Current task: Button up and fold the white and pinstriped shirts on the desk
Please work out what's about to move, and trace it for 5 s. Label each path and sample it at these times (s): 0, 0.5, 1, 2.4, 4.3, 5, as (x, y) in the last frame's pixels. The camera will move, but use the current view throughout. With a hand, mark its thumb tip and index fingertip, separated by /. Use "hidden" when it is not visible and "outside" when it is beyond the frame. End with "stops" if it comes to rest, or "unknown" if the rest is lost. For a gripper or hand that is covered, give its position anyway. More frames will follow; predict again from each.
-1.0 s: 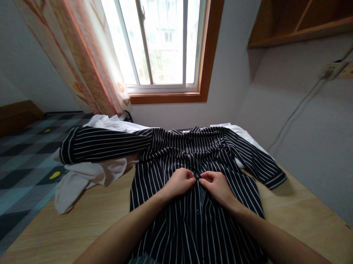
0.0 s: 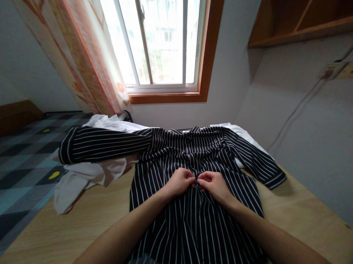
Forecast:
black pinstriped shirt: (196, 180) (196, 180) (196, 180) (197, 180) (188, 165) (190, 172)
left hand: (194, 180)/(196, 186) (197, 179)/(195, 185) (195, 178)/(194, 181) (196, 178)/(195, 182) (141, 116)/(138, 114) (172, 259)/(174, 228)
right hand: (197, 180)/(197, 181) (199, 181)/(198, 186) (198, 179)/(198, 183) (199, 177)/(201, 181) (231, 126)/(232, 123) (211, 240)/(205, 237)

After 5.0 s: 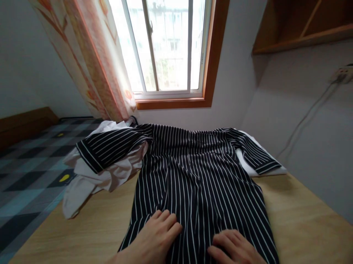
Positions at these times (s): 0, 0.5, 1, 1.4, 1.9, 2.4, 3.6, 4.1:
black pinstriped shirt: (195, 180) (198, 185) (197, 189) (197, 187) (197, 184) (198, 187) (199, 181) (199, 180)
left hand: outside/(179, 239) (157, 253)/(176, 243) unknown
right hand: (219, 256)/(212, 252) (262, 259)/outside (241, 254)/(237, 257) (201, 199)/(199, 198) (206, 201)/(204, 201) (207, 199)/(206, 199) (209, 194)/(203, 176) (210, 193)/(205, 183)

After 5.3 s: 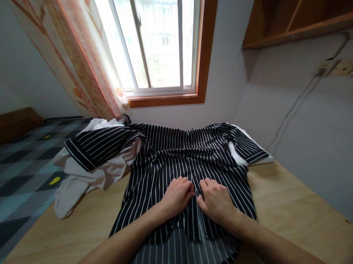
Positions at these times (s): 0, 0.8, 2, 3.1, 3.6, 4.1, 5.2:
left hand: (193, 193)/(192, 194) (195, 194)/(194, 195) (196, 190)/(197, 195) (197, 187)/(195, 198) (197, 190)/(194, 197) (197, 196)/(196, 195) (153, 208)/(152, 219)
right hand: (202, 193)/(202, 192) (205, 184)/(203, 187) (204, 191)/(201, 183) (200, 191)/(200, 186) (200, 192)/(199, 188) (203, 194)/(203, 188) (253, 219)/(249, 224)

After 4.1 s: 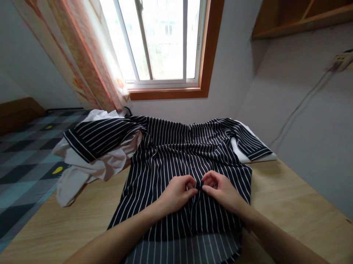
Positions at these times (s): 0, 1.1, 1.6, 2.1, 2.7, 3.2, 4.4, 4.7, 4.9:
black pinstriped shirt: (191, 169) (192, 171) (192, 174) (192, 177) (189, 168) (189, 162) (189, 171) stops
left hand: (196, 191)/(195, 189) (152, 201)/(151, 211) unknown
right hand: (203, 188)/(203, 183) (253, 215)/(249, 219) unknown

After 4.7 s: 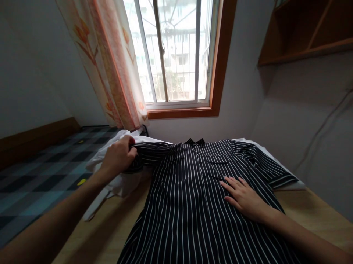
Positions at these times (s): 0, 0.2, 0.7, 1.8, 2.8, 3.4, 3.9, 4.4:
black pinstriped shirt: (204, 197) (205, 195) (203, 192) (207, 188) (212, 195) (214, 198) (216, 200) (216, 202)
left hand: (134, 149)/(134, 144) (141, 141)/(140, 133) (164, 170)/(178, 165) (165, 141)/(166, 138) (165, 171)/(160, 167) (146, 176)/(146, 179) (192, 192)/(192, 179) (192, 203)/(192, 181)
right hand: (225, 197)/(220, 183) (213, 192)/(210, 177) unknown

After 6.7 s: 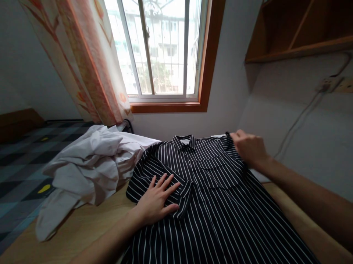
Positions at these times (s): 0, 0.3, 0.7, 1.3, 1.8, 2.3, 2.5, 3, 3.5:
right hand: (236, 139)/(233, 141) (210, 176)/(208, 180) (208, 176)/(206, 177) (228, 144)/(227, 145) (222, 145)/(223, 143) (231, 164)/(231, 155) (220, 167)/(220, 154) (223, 175)/(222, 163) outside

